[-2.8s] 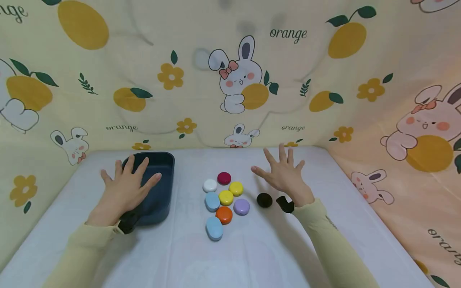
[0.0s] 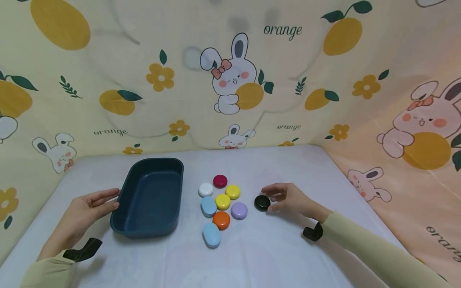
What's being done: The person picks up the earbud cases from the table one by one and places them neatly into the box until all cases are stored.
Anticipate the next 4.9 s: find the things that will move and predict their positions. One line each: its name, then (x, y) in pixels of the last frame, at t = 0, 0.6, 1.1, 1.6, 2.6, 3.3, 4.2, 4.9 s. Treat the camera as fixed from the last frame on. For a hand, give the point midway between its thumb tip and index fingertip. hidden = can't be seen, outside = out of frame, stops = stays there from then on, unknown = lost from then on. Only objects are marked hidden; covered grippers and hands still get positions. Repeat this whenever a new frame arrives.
black round earbud case: (262, 203) (262, 203) (262, 203) (248, 188) (160, 199) (156, 219) (169, 211) (169, 211)
right hand: (269, 199) (266, 202) (266, 203) (252, 188) (165, 197) (159, 217) (216, 174) (242, 182)

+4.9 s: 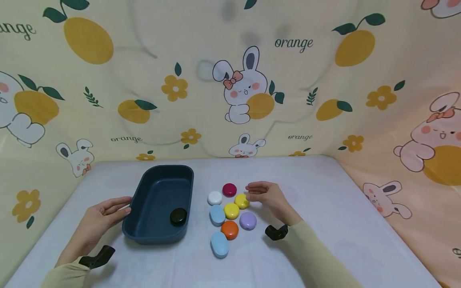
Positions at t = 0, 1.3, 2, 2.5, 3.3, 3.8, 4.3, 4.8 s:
yellow round earbud case: (243, 201) (242, 192) (230, 187) (177, 184) (166, 196) (163, 206) (164, 208) (159, 229)
right hand: (251, 191) (246, 190) (233, 186) (183, 182) (170, 195) (167, 206) (166, 208) (168, 203)

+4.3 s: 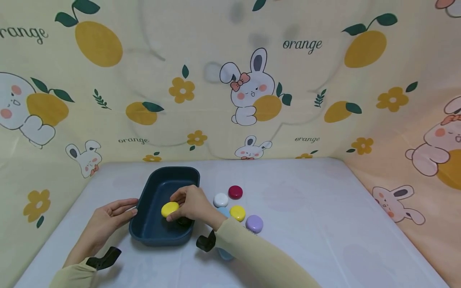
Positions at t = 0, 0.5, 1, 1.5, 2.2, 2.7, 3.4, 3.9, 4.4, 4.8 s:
yellow round earbud case: (170, 210) (165, 231) stops
right hand: (173, 209) (175, 205) (180, 191) (200, 178) (238, 205) (232, 231) (230, 236) (229, 242) stops

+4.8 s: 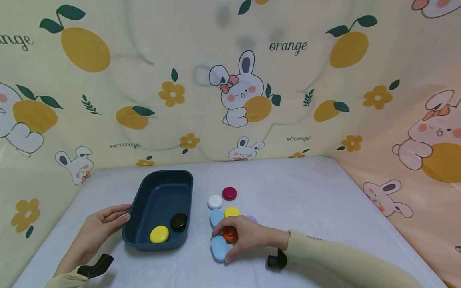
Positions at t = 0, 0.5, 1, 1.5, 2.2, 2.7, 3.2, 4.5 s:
light blue oval earbud case: (220, 249) (219, 248) (216, 234) (203, 202) (164, 195) (157, 210) stops
right hand: (222, 245) (220, 244) (218, 231) (206, 199) (166, 192) (159, 208) (160, 205) (170, 184)

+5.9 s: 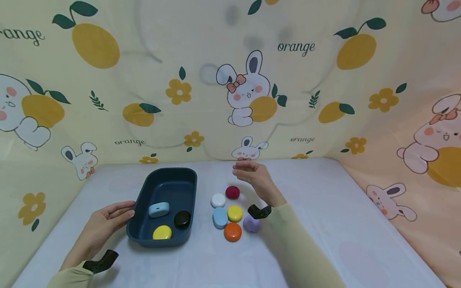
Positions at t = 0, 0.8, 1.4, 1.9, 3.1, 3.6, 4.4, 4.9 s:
crimson round earbud case: (233, 192) (233, 192) (232, 193) (232, 193) (204, 177) (172, 183) (166, 198) (164, 187)
right hand: (239, 167) (234, 183) (233, 188) (234, 192) (206, 175) (174, 181) (169, 196) (173, 182)

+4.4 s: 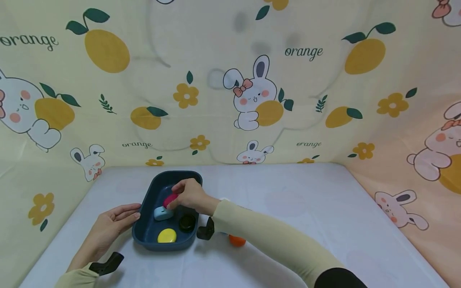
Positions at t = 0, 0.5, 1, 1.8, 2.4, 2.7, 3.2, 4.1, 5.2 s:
crimson round earbud case: (171, 201) (170, 190) stops
right hand: (174, 198) (179, 185) (204, 175) (233, 179) (252, 198) (259, 205) (260, 218) (259, 226) (258, 229)

